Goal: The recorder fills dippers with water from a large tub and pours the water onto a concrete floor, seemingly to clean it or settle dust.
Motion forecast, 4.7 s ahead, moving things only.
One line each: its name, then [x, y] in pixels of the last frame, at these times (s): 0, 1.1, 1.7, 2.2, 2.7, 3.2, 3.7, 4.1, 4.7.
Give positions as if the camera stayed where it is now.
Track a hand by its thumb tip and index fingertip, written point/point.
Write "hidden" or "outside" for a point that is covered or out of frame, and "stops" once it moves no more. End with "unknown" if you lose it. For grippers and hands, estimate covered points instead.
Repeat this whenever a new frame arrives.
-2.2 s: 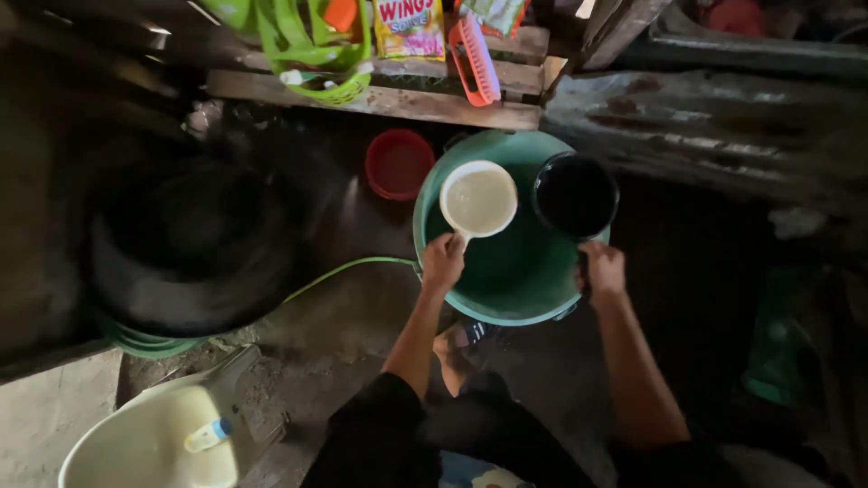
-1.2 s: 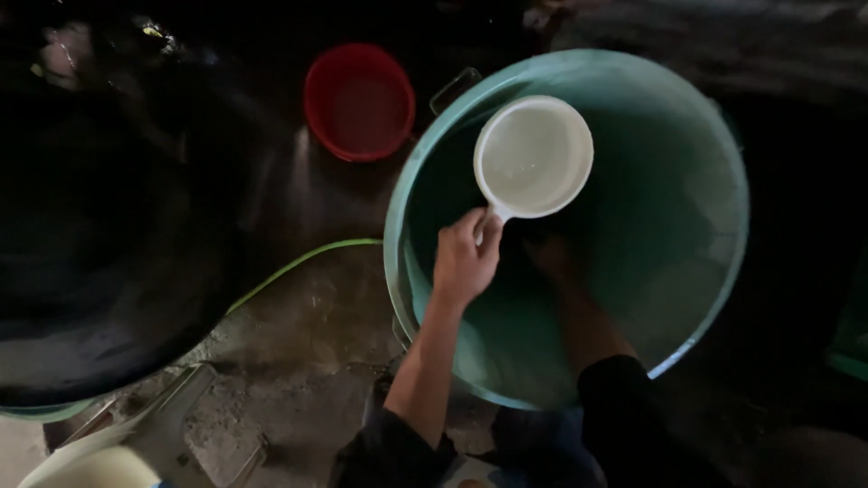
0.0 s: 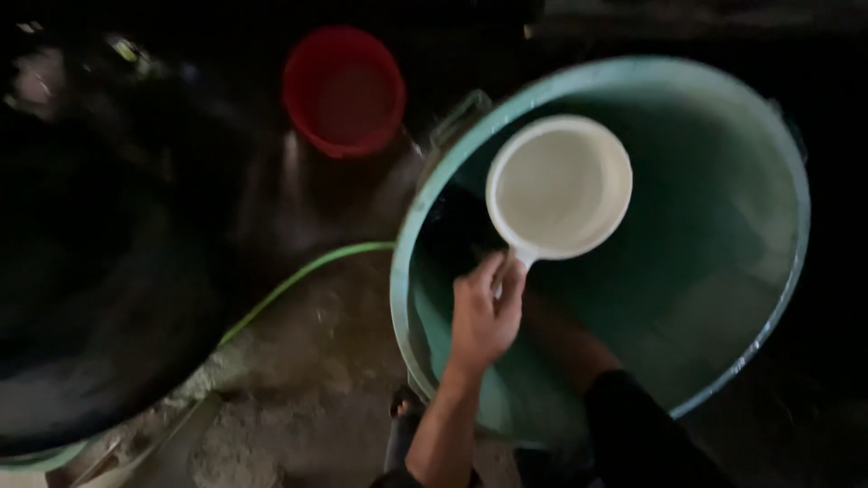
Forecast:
white plastic dipper: [559, 188] [506, 232] outside outside outside outside outside outside outside
black plastic dipper: [454, 228] [733, 149] hidden outside outside outside outside outside outside
left hand: [521, 262]/[522, 263] [464, 352]/[474, 371] outside outside outside outside outside outside outside
right hand: [505, 231]/[503, 229] [779, 228]/[739, 251] outside outside outside outside outside outside outside

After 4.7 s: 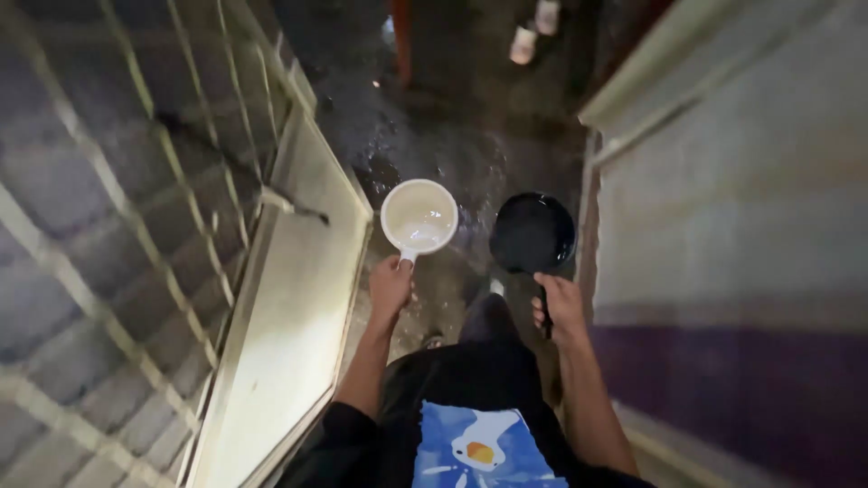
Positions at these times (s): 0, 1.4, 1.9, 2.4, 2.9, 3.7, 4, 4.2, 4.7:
white plastic dipper: [419, 218] outside outside outside outside outside outside outside outside
black plastic dipper: [532, 233] outside outside outside outside outside [428, 15] [404, 32] outside
left hand: [407, 258]/[413, 268] outside outside outside outside outside outside outside outside
right hand: [538, 275]/[536, 284] outside outside outside outside outside [420, 18]/[423, 26] [402, 29]/[398, 38] outside

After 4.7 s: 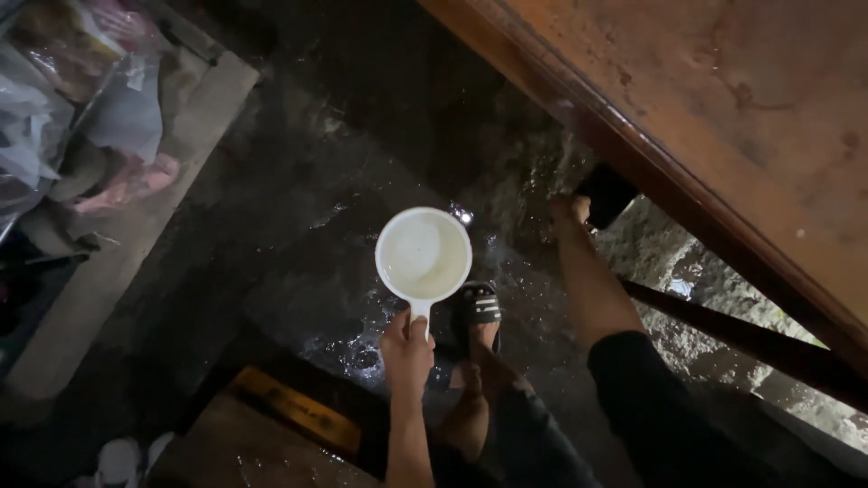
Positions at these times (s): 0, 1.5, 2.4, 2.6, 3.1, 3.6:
white plastic dipper: [423, 256] outside [302, 312] [352, 206] [292, 153] [180, 297]
black plastic dipper: [606, 194] hidden [218, 463] [220, 418] [230, 359] [215, 386]
left hand: [422, 318]/[427, 309] outside [288, 443]/[281, 435] [284, 408]/[286, 398] [275, 359]/[280, 356] [257, 379]/[262, 372]
right hand: [541, 243]/[546, 248] outside [330, 327]/[334, 333] [371, 216]/[383, 227] [297, 160]/[309, 154] [192, 293]/[207, 290]

